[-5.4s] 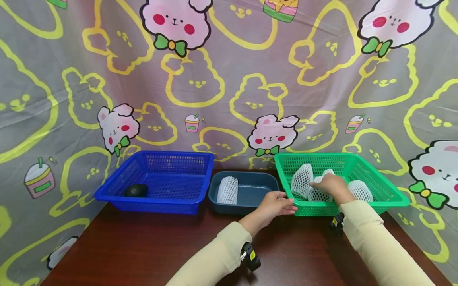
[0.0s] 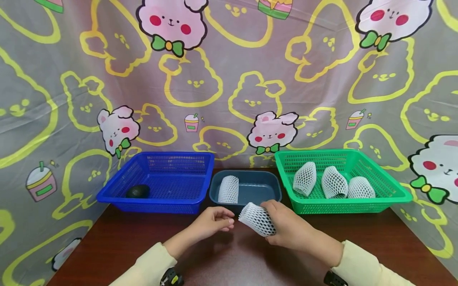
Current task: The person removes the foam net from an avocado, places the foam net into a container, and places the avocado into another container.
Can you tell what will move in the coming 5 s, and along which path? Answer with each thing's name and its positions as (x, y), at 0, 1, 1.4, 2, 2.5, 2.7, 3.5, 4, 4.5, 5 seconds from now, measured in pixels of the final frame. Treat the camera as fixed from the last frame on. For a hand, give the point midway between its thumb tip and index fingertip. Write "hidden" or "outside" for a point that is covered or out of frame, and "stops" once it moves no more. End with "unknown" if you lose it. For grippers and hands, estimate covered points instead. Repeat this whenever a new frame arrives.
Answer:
dark green avocado: (263, 222) (246, 237) (246, 236) (246, 237) (248, 236) (249, 236) (251, 236) (251, 237) (249, 237) (245, 237)
white foam net: (258, 220) (242, 235) (243, 235) (243, 236) (248, 236) stops
left hand: (233, 220) (226, 227) (227, 230) (228, 232) (230, 237) (229, 237) (237, 237) stops
right hand: (262, 223) (247, 237) (246, 237) (245, 237) (255, 235) (258, 236) (258, 238) (258, 238) (259, 240) (262, 239)

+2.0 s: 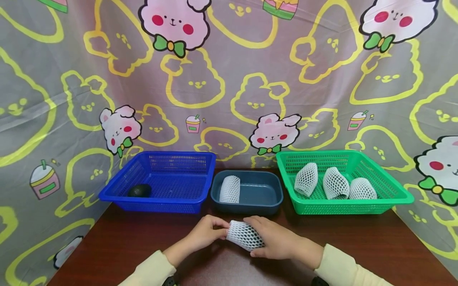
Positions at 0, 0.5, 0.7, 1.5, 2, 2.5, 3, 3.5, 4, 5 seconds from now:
dark green avocado: (248, 237) (250, 236) (250, 236) (252, 236) (252, 236) (250, 237) (246, 237) (239, 235) (235, 233) (235, 234)
white foam net: (245, 236) (249, 236) (250, 236) (251, 236) (251, 236) (251, 236) (250, 237) (252, 237) stops
left hand: (230, 232) (231, 237) (231, 237) (238, 236) (238, 238) (239, 239) (237, 239) (233, 234) stops
right hand: (247, 236) (257, 235) (259, 236) (260, 238) (260, 238) (261, 240) (263, 239) (266, 238) (268, 236) (261, 238)

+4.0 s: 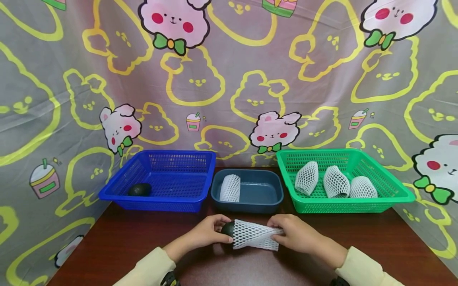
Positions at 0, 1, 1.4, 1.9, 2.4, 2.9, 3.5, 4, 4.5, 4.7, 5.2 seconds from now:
dark green avocado: (235, 232) (235, 233) (235, 232) (230, 225) (223, 224) (223, 224) (221, 224) stops
white foam net: (255, 236) (256, 237) (258, 237) (268, 230) (266, 203) (256, 175) (250, 180) (247, 185) stops
left hand: (231, 232) (233, 233) (232, 232) (224, 225) (217, 223) (217, 225) (215, 223) stops
right hand: (269, 235) (262, 237) (263, 236) (274, 230) (274, 206) (264, 182) (254, 187) (252, 191) (252, 194) stops

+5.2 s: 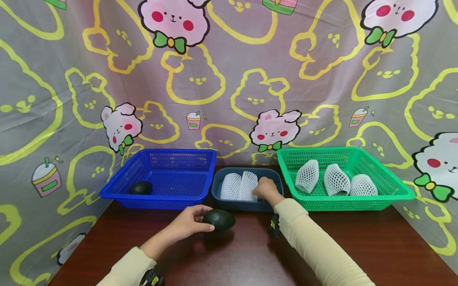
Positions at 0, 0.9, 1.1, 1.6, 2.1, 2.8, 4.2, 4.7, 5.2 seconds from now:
dark green avocado: (219, 220) (206, 192) (197, 183) (179, 171) (164, 171) (160, 184) hidden (160, 189) (161, 189)
left hand: (213, 219) (198, 193) (190, 183) (172, 172) (160, 172) (157, 185) unknown
right hand: (254, 193) (241, 179) (233, 180) (213, 190) (206, 191) stops

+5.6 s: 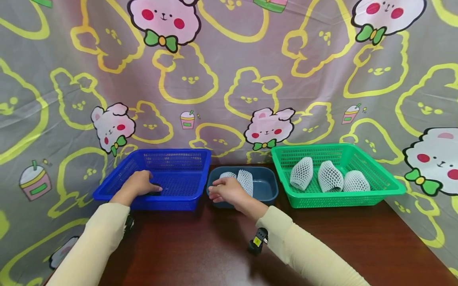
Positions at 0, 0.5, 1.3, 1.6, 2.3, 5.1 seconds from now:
left hand: (155, 186) (172, 180) (238, 188) (257, 188) (282, 190) (290, 192)
right hand: (210, 187) (234, 178) (284, 166) (301, 163) (338, 161) unknown

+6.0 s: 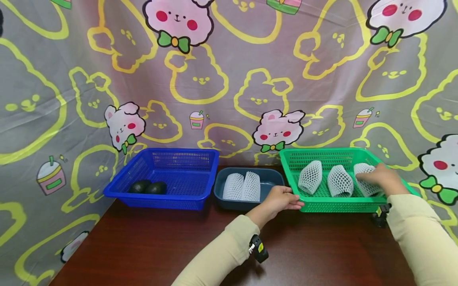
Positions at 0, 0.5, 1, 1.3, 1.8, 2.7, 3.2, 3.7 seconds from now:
avocado in white foam net: hidden (365, 171) (350, 165) (334, 164) (314, 171) (276, 200) (264, 216) (256, 226)
left hand: (298, 194) (297, 195) (289, 194) (281, 198) (265, 198) (243, 207) (233, 212) (231, 217)

